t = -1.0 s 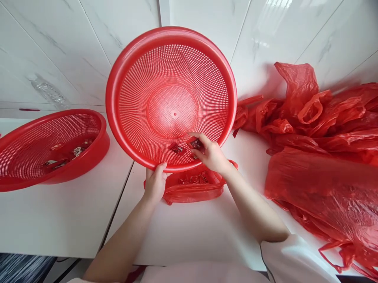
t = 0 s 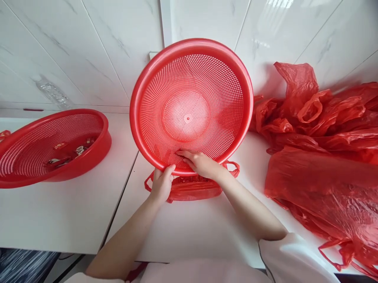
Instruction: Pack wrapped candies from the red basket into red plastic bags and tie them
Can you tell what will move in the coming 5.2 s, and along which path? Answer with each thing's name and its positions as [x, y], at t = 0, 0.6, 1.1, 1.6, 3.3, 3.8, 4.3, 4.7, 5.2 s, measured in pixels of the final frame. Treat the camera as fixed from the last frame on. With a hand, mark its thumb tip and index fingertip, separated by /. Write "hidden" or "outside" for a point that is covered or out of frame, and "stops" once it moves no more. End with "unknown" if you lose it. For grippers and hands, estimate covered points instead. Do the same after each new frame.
red plastic mesh basket: [191, 110] [166, 109] [147, 103] [151, 104] [34, 125] [8, 216] [28, 170] stops
red plastic mesh basket: [54, 148] [54, 148] [54, 148] [54, 148] hidden hidden hidden [161, 126] [161, 126]
red plastic bag: [193, 187] [193, 187] [193, 187] [193, 187] [193, 187] [193, 187] [193, 187] [184, 186] [196, 180]
dark wrapped candy: [182, 154] [184, 163] [185, 165] [185, 165] [185, 165] [185, 165] [185, 165] [185, 165] hidden
left hand: [174, 164]/[171, 153] [162, 157]/[159, 145] [153, 155]/[148, 145] [154, 156]/[151, 146] unknown
right hand: [185, 159]/[175, 153] [193, 164]/[178, 164] [196, 161]/[183, 161] [201, 150]/[193, 137] [183, 164]/[185, 151] [89, 207]/[100, 187] [93, 210]/[85, 187] [204, 166]/[202, 154] [280, 123]/[277, 126]

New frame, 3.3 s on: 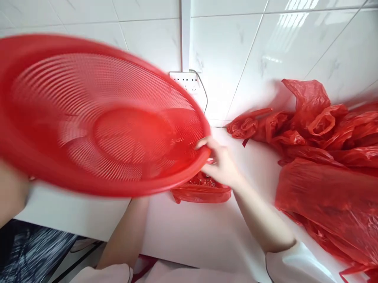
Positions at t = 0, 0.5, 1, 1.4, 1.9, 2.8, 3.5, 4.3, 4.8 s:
red plastic mesh basket: [109, 122] [64, 189] [78, 158] stops
red plastic bag: [201, 188] [201, 188] [201, 188] [194, 183] [207, 172] [208, 171] [215, 173] [233, 174] [225, 175]
right hand: [195, 161]/[197, 151] [113, 194]/[122, 179] [117, 196]/[113, 177] [213, 168]/[211, 157] [280, 130]/[278, 132] [237, 144]/[231, 142] [222, 147]/[211, 132] [276, 157]/[271, 153] [232, 180]/[229, 172]

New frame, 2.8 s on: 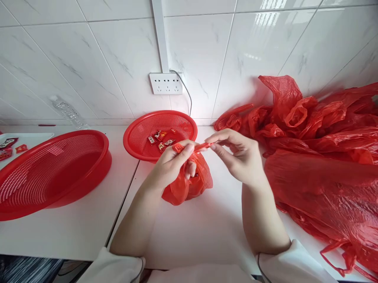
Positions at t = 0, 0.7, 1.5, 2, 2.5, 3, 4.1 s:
red plastic bag: [188, 178] [196, 180] [220, 178] [215, 178] outside hidden hidden
left hand: [194, 145]/[205, 153] [186, 151]/[194, 150] [171, 167]/[170, 174] [169, 168]/[171, 169] [173, 170]/[174, 172] [174, 173]/[175, 176] [182, 179]/[182, 182]
right hand: [214, 147]/[209, 145] [203, 149]/[191, 136] [257, 154]/[253, 150] [220, 180]/[217, 172] outside [326, 165]/[365, 156] [340, 147]/[344, 151]

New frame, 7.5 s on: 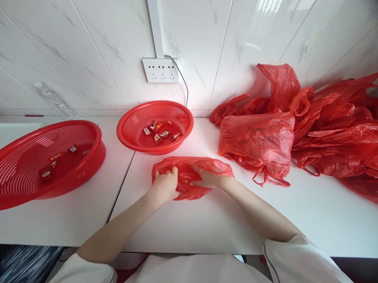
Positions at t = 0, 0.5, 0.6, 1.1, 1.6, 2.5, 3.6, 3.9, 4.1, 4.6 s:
red plastic mesh basket: [155, 127] [155, 127] [155, 127] [155, 127] [153, 128] [170, 110] [173, 112] [179, 117] [175, 115] [166, 112]
red plastic bag: [190, 178] [186, 179] [186, 180] [183, 183] [180, 184] stops
dark red square candy: hidden hidden hidden hidden hidden [183, 142] [191, 182] stops
red candy with gold print: hidden hidden hidden hidden hidden hidden hidden [179, 153] [183, 156] [186, 158]
left hand: [180, 190]/[176, 174] [176, 180]/[170, 185] [177, 177]/[176, 179] [176, 180]/[179, 171] [139, 148]/[144, 152] [154, 157]/[155, 151] [157, 157]/[159, 150] [160, 159]/[163, 153] [158, 158]/[161, 152] [155, 156]/[156, 148]

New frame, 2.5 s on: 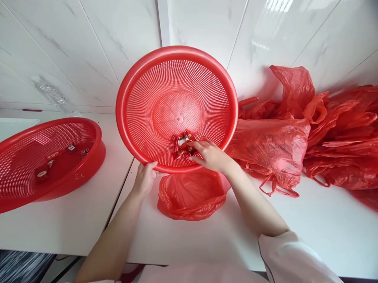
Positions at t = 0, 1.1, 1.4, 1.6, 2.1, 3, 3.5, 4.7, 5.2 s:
red plastic mesh basket: [177, 112] [180, 113] [186, 119] [182, 117] [173, 113] [181, 120] [174, 116] [179, 113] [189, 122]
dark red square candy: [190, 147] [199, 193] stops
red candy with gold print: hidden hidden [184, 158] [188, 161] [193, 164] [187, 201] stops
red and cream wrapped candy: hidden hidden hidden hidden [192, 149] [192, 153] [196, 179] [191, 188] [191, 188]
red and yellow wrapped candies: hidden [188, 143] [188, 143] [188, 143] [188, 143] [188, 143] [188, 143] [188, 143] [192, 158]
left hand: [157, 161]/[159, 155] [161, 162]/[163, 153] [163, 164]/[167, 157] [162, 163]/[164, 156] [158, 161]/[159, 152] [161, 162]/[162, 155] [158, 161]/[159, 151] [160, 162]/[161, 154] [165, 164]/[167, 158]
right hand: [191, 157]/[187, 145] [188, 159]/[183, 156] [187, 163]/[180, 158] [188, 171]/[183, 165] [194, 168]/[190, 168] [196, 156]/[189, 155] [198, 165]/[192, 169] [192, 169]/[190, 172] [192, 159]/[188, 155]

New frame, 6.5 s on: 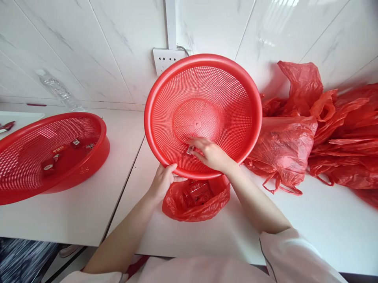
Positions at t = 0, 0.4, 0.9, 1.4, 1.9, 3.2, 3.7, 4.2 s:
red plastic mesh basket: [53, 156] [53, 156] [53, 156] [53, 156] [53, 156] hidden hidden [162, 127]
red plastic mesh basket: [202, 119] [186, 122] [172, 123] [156, 79] [192, 58] [1, 261] [48, 177] [40, 157]
candy with white label: [191, 149] [194, 163] [195, 188] [195, 188] [195, 188] hidden hidden hidden
left hand: [176, 162]/[178, 155] [169, 158]/[170, 154] [162, 156]/[162, 148] [156, 154]/[159, 147] [122, 151]/[100, 145] unknown
right hand: [194, 152]/[187, 144] [196, 173]/[187, 164] [197, 172]/[192, 168] [203, 143]/[202, 136] [223, 131]/[224, 125] [139, 213]/[137, 199] [95, 191]/[106, 177] [117, 226]/[97, 205]

